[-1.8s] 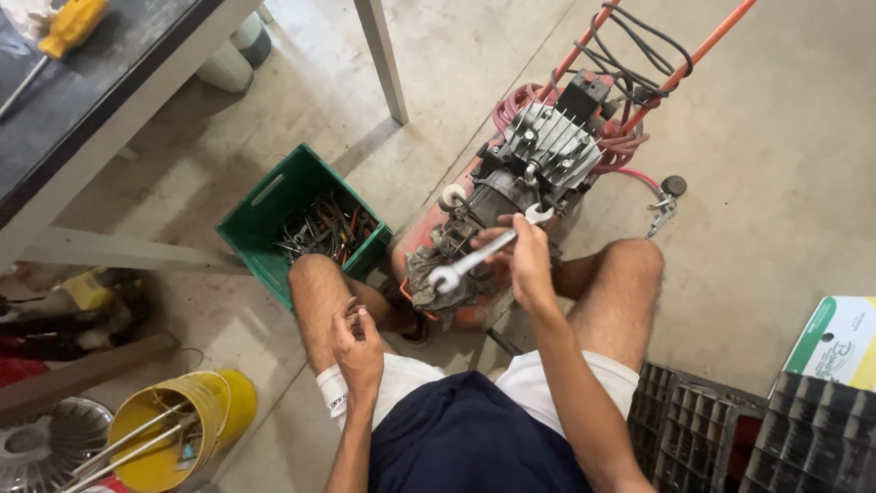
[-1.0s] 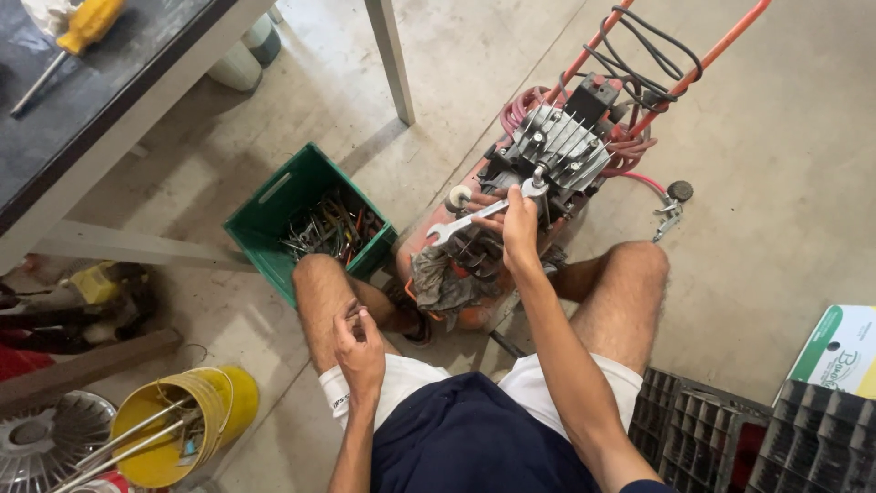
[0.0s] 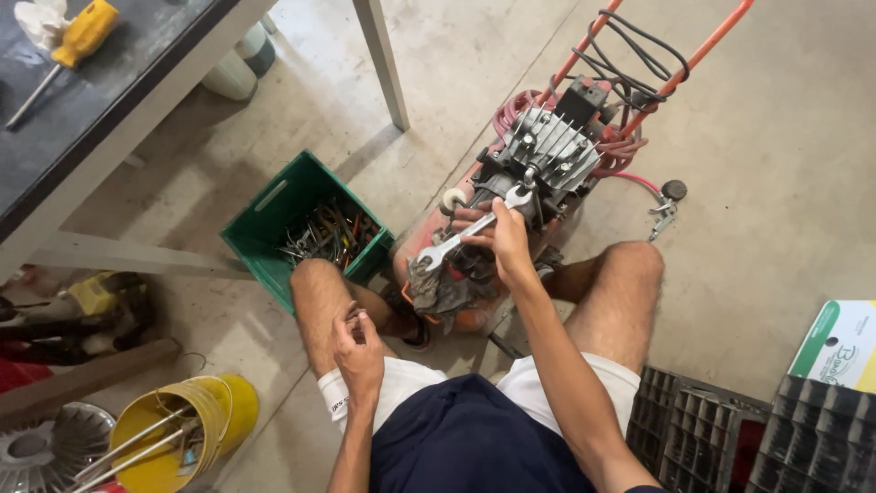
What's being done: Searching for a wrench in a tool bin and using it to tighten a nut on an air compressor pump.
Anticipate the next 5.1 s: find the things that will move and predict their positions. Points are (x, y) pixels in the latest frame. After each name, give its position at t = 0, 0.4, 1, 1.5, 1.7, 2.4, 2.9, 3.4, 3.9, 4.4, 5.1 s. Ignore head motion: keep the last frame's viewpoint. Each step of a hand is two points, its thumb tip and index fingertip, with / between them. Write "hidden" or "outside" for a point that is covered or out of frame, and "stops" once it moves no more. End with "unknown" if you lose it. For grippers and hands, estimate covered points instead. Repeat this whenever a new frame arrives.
silver open-end wrench: (474, 229) (479, 207) (534, 253) (482, 225) (487, 219) (546, 251) (553, 273) (568, 276) (567, 273) (572, 272) (549, 258)
left hand: (366, 315)/(357, 303) (365, 315)/(356, 302) (366, 314)/(358, 300) (367, 317)/(357, 306) (360, 331)/(348, 315) (362, 323)/(347, 308) (466, 241)/(464, 230) (534, 193)/(527, 188) (550, 184)/(530, 187) (541, 190)/(532, 189) (547, 285)/(535, 281)
right hand: (501, 195)/(484, 205) (511, 184)/(489, 190) (530, 204)/(512, 215) (506, 199)/(480, 207) (512, 193)/(485, 202) (536, 205)/(516, 222) (537, 231)/(526, 255) (550, 232)/(551, 256) (549, 229)/(554, 254) (556, 225)/(557, 249) (552, 222)/(538, 233)

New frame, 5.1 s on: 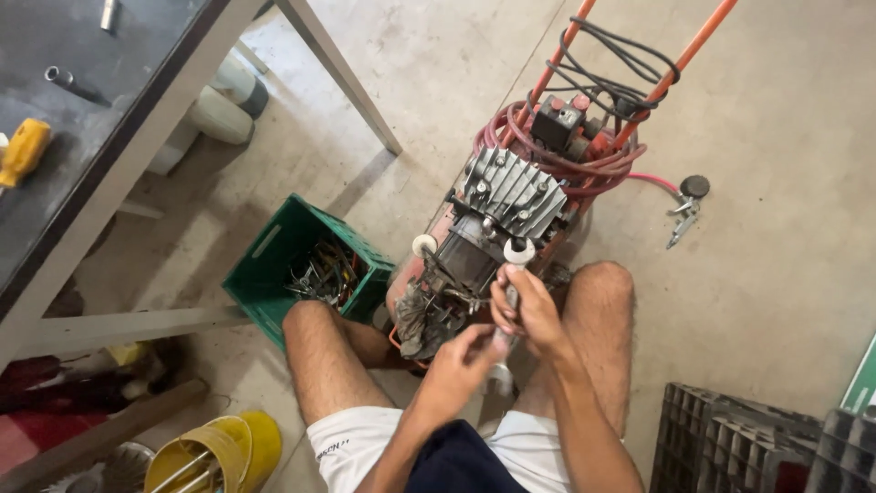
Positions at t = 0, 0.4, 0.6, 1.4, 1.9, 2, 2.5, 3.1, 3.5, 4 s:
silver open-end wrench: (509, 312) (436, 271) (434, 260) (448, 262) (476, 292) (480, 293) (445, 268) (442, 245) (464, 280) (458, 280)
left hand: (503, 350)/(499, 337) (415, 293)/(409, 276) (411, 277)/(410, 261) (432, 289)/(424, 274) (484, 333)/(466, 314) (487, 338)/(468, 315) (420, 300)/(422, 276) (416, 260)/(424, 243) (452, 320)/(446, 301) (441, 327)/(439, 302)
right hand: (511, 270)/(499, 283) (459, 254)/(438, 257) (456, 244)/(436, 246) (473, 235)/(451, 246) (484, 241)/(468, 263) (485, 243)/(471, 266) (463, 239)/(447, 255) (468, 226)/(447, 234) (476, 238)/(461, 261) (473, 243)/(463, 262)

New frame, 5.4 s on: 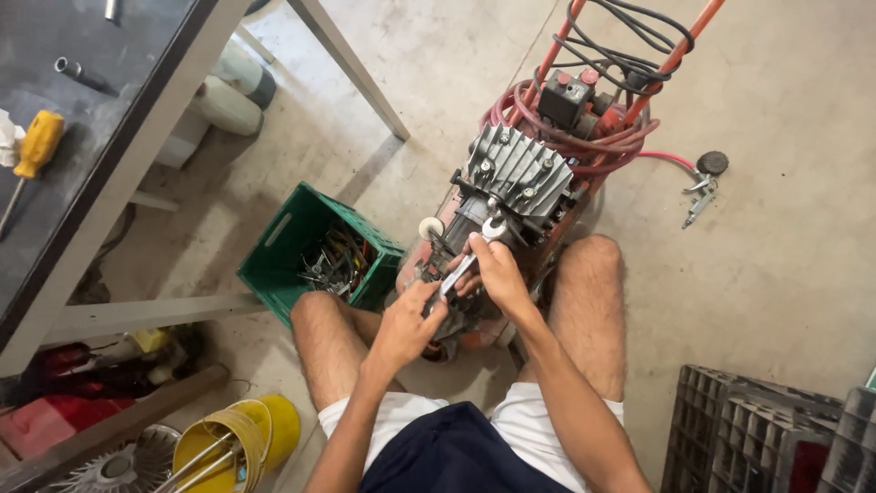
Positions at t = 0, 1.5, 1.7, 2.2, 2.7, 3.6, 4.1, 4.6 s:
silver open-end wrench: (458, 270) (490, 280) (518, 283) (493, 286) (440, 247) (487, 278) (498, 292) (447, 261)
left hand: (445, 304)/(444, 289) (488, 317)/(490, 317) (534, 319)/(531, 325) (493, 334)/(483, 332) (422, 271)/(413, 259) (488, 319)/(479, 313) (502, 331)/(503, 326) (427, 283)/(424, 272)
right hand: (475, 236)/(465, 255) (487, 233)/(482, 254) (497, 231)/(496, 253) (489, 250)/(482, 268) (467, 227)/(445, 235) (492, 230)/(482, 256) (495, 243)/(488, 272) (466, 242)/(448, 250)

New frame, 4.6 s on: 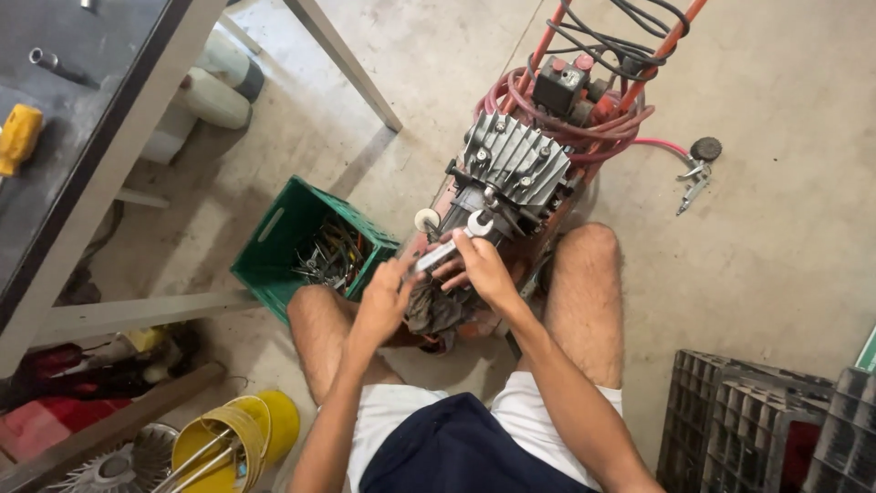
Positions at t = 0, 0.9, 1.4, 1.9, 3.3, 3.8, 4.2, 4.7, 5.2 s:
silver open-end wrench: (439, 252) (438, 207) (438, 206) (451, 185) (502, 280) (441, 255) (436, 209) (448, 189) (445, 205)
left hand: (419, 275)/(416, 264) (410, 213)/(414, 209) (418, 211)/(419, 202) (429, 178)/(437, 169) (513, 308)/(505, 305) (428, 276)/(426, 261) (408, 219)/(421, 201) (425, 186)/(432, 183) (411, 224)/(428, 202)
right hand: (457, 232)/(440, 241) (457, 211)/(447, 202) (462, 209)/(454, 203) (470, 206)/(463, 200) (497, 233)/(488, 256) (459, 234)/(449, 247) (460, 215)/(452, 211) (467, 204)/(464, 194) (463, 211)/(461, 207)

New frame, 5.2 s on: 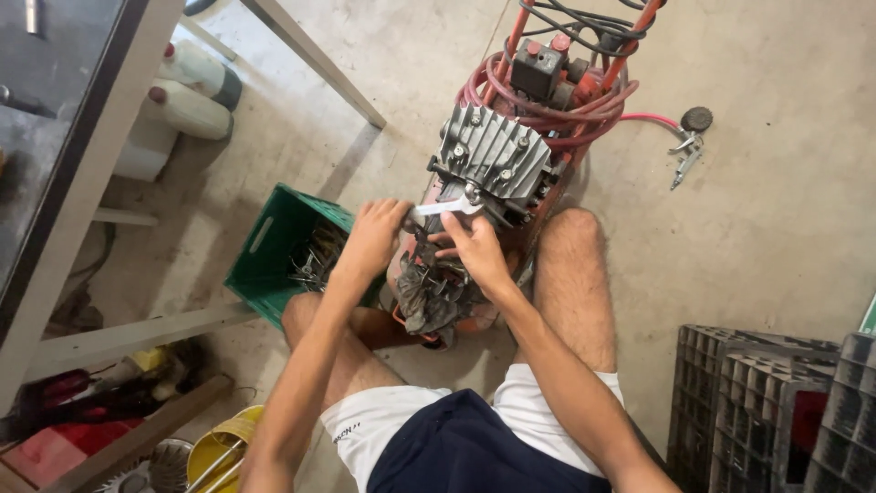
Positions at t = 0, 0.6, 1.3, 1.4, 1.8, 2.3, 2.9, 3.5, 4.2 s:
silver open-end wrench: (428, 210) (499, 281) (417, 208) (417, 201) (425, 195) (480, 269) (452, 272) (417, 206) (437, 187)
left hand: (396, 232)/(411, 208) (518, 312)/(509, 310) (379, 236)/(399, 199) (383, 227)/(403, 194) (391, 212)/(415, 188) (489, 300)/(482, 296) (445, 309)/(440, 287) (383, 226)/(401, 197) (407, 205)/(428, 185)
right hand: (446, 215)/(445, 210) (485, 229)/(485, 258) (431, 205)/(424, 201) (435, 200)/(428, 205) (445, 197)/(436, 206) (471, 222)/(468, 248) (453, 240)/(456, 263) (429, 206)/(422, 207) (456, 193)/(435, 197)

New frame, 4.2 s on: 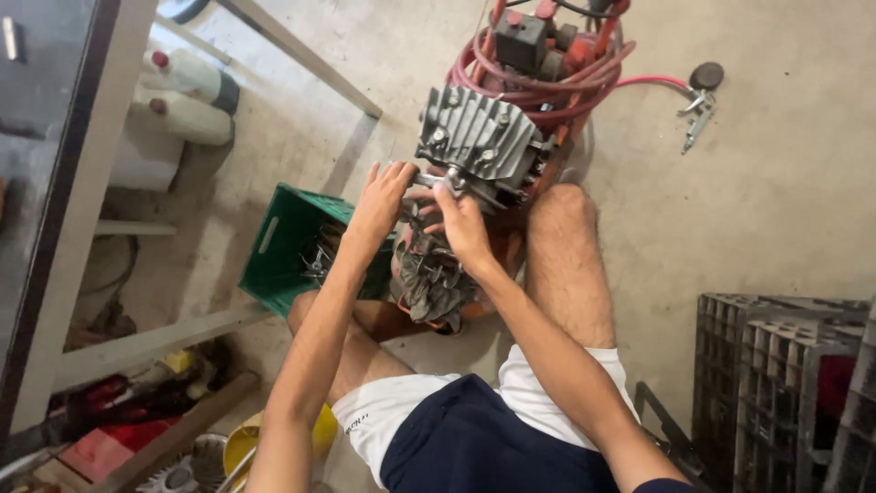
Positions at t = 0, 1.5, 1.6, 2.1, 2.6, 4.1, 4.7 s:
silver open-end wrench: (422, 178) (428, 211) (438, 226) (482, 266) (404, 205) (409, 246) (410, 184)
left hand: (395, 199)/(414, 177) (408, 241)/(411, 227) (427, 254)/(427, 250) (495, 296)/(484, 277) (369, 239)/(385, 200) (386, 275)/(393, 252) (384, 193)/(403, 173)
right hand: (438, 183)/(419, 189) (450, 188)/(430, 215) (454, 194)/(438, 218) (468, 212)/(469, 241) (416, 190)/(408, 201) (418, 218)/(416, 237) (424, 182)/(414, 187)

